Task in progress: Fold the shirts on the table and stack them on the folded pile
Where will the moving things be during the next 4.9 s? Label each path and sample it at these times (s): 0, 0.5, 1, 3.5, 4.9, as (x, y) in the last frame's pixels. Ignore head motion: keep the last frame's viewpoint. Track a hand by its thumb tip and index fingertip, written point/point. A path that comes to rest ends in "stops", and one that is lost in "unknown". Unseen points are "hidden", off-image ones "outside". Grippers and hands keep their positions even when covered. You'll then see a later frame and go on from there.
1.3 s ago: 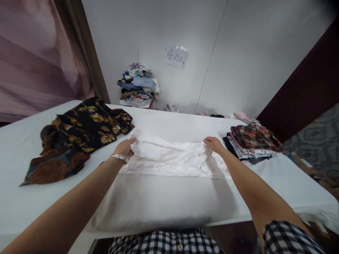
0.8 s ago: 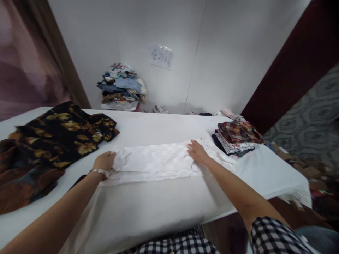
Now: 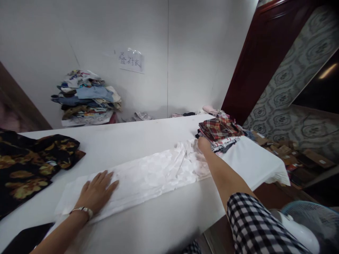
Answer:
white shirt: (146, 176) (145, 177) (147, 177) (179, 167) (139, 178)
left hand: (114, 183)/(112, 174) (113, 184)/(113, 174) (115, 182)/(112, 172) (135, 156)/(128, 156) (90, 182)/(85, 178)
right hand: (198, 142)/(198, 142) (196, 142)/(199, 140) (201, 143)/(201, 143) (164, 158)/(164, 152) (163, 166)/(159, 160)

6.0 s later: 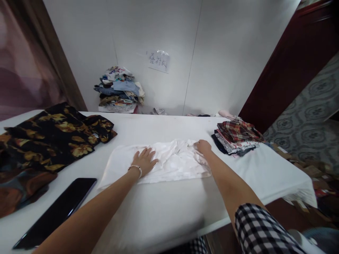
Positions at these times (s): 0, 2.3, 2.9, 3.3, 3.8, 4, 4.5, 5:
white shirt: (160, 161) (162, 162) (174, 159) (175, 160) (169, 160) (170, 160) (168, 160) (167, 159)
right hand: (198, 144)/(197, 143) (176, 149)/(173, 146) (181, 151)/(182, 143) (185, 155)/(184, 145) (177, 157)/(176, 145) (177, 155)/(180, 144) (174, 158)/(180, 145) (173, 164)/(180, 150)

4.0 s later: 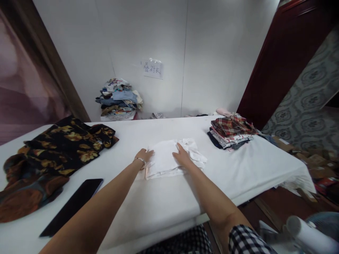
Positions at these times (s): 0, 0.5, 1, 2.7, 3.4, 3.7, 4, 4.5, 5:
white shirt: (168, 159) (167, 158) (165, 158) (167, 127) (165, 171) (167, 171) stops
left hand: (152, 152)/(147, 151) (148, 150)/(148, 154) (150, 157)/(146, 151) (158, 114)/(152, 106) (146, 189)/(145, 167) unknown
right hand: (174, 154)/(177, 144) (171, 156)/(177, 144) (170, 162)/(177, 149) (182, 130)/(185, 124) (193, 184)/(185, 176) (182, 161)/(185, 155) (183, 166)/(183, 155) (182, 163)/(182, 160) (180, 153)/(182, 157)

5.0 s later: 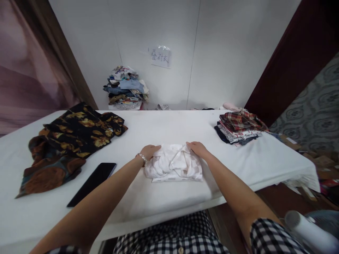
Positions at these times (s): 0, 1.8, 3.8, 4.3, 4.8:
white shirt: (173, 162) (181, 160) (246, 112) (244, 112) (239, 114)
left hand: (161, 146)/(157, 151) (175, 161)/(171, 155) unknown
right hand: (188, 144)/(189, 148) (198, 154)/(199, 145) (249, 115)/(247, 117) (247, 118)/(250, 116) (230, 137)/(230, 136)

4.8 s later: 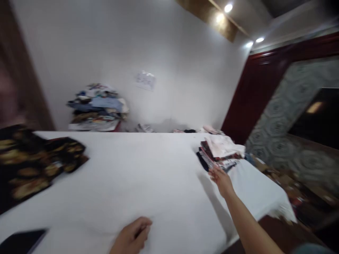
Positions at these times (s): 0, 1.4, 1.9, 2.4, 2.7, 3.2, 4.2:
black shirt with yellow flowers: (32, 161) (15, 172) (143, 166) (160, 181) (162, 181) (160, 182) (159, 182)
blue-gray plaid shirt: hidden hidden (54, 181) (87, 190) (102, 184) (12, 98) (50, 166)
left hand: (151, 229)/(153, 230) outside (157, 189)/(164, 185) (144, 188)/(146, 172) (104, 186)/(98, 171) outside (146, 145)/(144, 146)

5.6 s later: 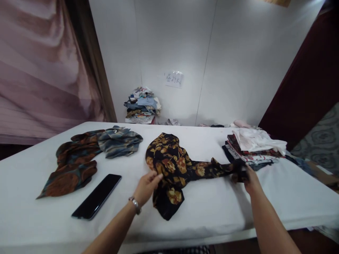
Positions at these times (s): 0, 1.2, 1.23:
black shirt with yellow flowers: (171, 169) (162, 180) (164, 181)
left hand: (161, 174)/(154, 182) (148, 171)/(149, 168) (147, 171)/(148, 168)
right hand: (236, 162)/(236, 161) (156, 174)/(148, 174) (159, 165)/(152, 165)

